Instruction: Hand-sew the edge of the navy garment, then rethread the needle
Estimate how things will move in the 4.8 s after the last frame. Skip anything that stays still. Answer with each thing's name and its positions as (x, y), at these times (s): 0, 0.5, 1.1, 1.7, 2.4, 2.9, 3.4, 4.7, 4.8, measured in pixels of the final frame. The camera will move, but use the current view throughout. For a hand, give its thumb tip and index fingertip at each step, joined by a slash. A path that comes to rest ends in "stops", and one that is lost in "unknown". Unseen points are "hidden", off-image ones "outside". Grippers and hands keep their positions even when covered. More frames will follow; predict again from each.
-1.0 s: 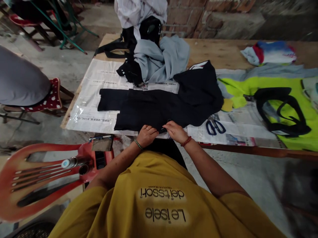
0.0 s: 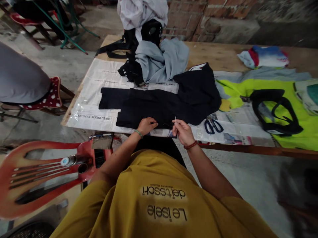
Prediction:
sewing needle with thread: (175, 120) (161, 148) (160, 128) (159, 127) (158, 126) (167, 115) (159, 123) (158, 120) (157, 120)
right hand: (175, 123)/(173, 121) (162, 153)/(160, 155) (160, 129)/(158, 131) (159, 128)/(157, 130) (159, 126)/(158, 130) (168, 116)/(165, 117) (159, 123)/(158, 123) (158, 119)/(156, 119) (158, 119)/(156, 119)

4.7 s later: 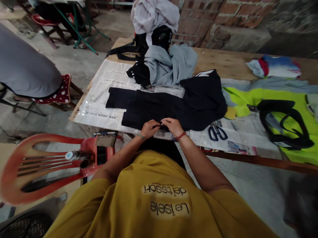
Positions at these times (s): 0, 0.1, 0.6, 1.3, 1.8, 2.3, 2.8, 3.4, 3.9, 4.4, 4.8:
sewing needle with thread: (161, 122) (161, 122) (165, 117) (168, 99) (163, 116) (168, 117) (165, 122) (170, 125) (165, 129) (163, 130) (159, 128)
left hand: (159, 126)/(161, 126) (159, 126)/(161, 127) (159, 127)/(161, 127) (159, 127)/(161, 127) (159, 127)/(161, 128) (159, 127)/(161, 127) (159, 127)/(161, 127) (153, 132)/(155, 131) (157, 135)/(160, 134) stops
right hand: (162, 121)/(160, 121) (161, 121)/(160, 122) (166, 110)/(166, 112) (169, 95)/(168, 98) (165, 116)/(160, 115) (171, 118)/(165, 117) (168, 122)/(164, 121) (172, 126)/(168, 124) (168, 129)/(164, 129) (166, 132)/(162, 133) (161, 129)/(157, 130)

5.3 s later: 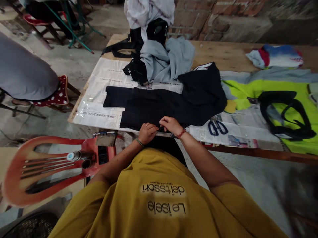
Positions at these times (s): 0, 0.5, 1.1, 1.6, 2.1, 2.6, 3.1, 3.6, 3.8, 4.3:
sewing needle with thread: (160, 124) (162, 120) (160, 121) (161, 121) (163, 123) (164, 128) (163, 124) (163, 124) (163, 126) (167, 122)
left hand: (156, 130)/(159, 129) (159, 125)/(162, 124) (157, 122)/(160, 122) (159, 124)/(161, 124) stops
right hand: (160, 122)/(160, 124) (163, 117)/(163, 121) (160, 120)/(161, 124) (161, 120)/(160, 124) (163, 124)/(163, 127) (164, 128)/(167, 134) (163, 125)/(162, 129) (165, 127)/(163, 129) (164, 128)/(163, 131) (168, 122)/(167, 124)

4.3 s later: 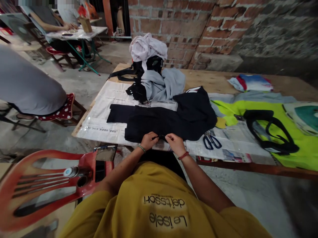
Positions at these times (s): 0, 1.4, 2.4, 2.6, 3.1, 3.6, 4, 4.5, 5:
sewing needle with thread: (165, 137) (169, 120) (160, 143) (160, 143) (159, 142) (159, 142) (158, 141) stops
right hand: (166, 137)/(165, 138) (177, 112)/(177, 114) (160, 146)/(159, 147) (160, 145)/(159, 146) (160, 144)/(157, 145) (160, 144)/(158, 146) (159, 143)/(157, 145) stops

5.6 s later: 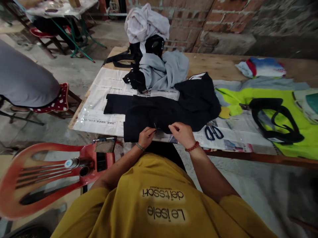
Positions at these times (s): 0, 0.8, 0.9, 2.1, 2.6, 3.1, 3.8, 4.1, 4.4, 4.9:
sewing needle with thread: (156, 126) (155, 123) (155, 123) (159, 121) (156, 121) (158, 128) (175, 131) stops
left hand: (154, 132)/(157, 130) (154, 130)/(156, 130) (154, 130)/(155, 130) (154, 132)/(156, 132) (154, 132)/(156, 131) (154, 131)/(155, 131) (139, 133)/(143, 130) (131, 128)/(133, 125) (129, 120)/(133, 116) (163, 132)/(168, 125)
right hand: (169, 126)/(168, 130) (154, 124)/(154, 126) (155, 123)/(155, 125) (159, 116)/(161, 117) (157, 122)/(154, 123) (162, 128)/(156, 127) (179, 134)/(174, 133) (175, 132)/(174, 132) stops

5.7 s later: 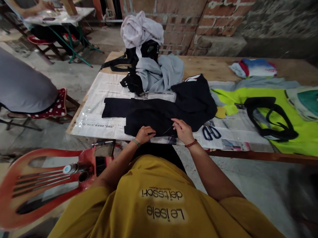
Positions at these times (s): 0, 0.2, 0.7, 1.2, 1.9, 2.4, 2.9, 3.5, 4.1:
sewing needle with thread: (172, 121) (163, 125) (163, 134) (160, 133) (159, 133) (157, 131) (157, 130) (159, 137) (157, 130)
right hand: (176, 124)/(171, 119) (164, 126)/(161, 124) (165, 134)/(161, 135) (164, 134)/(159, 134) (159, 131)/(158, 134) (157, 130)/(158, 135) (157, 130)/(157, 133) (159, 136)/(159, 139) (158, 131)/(156, 132)

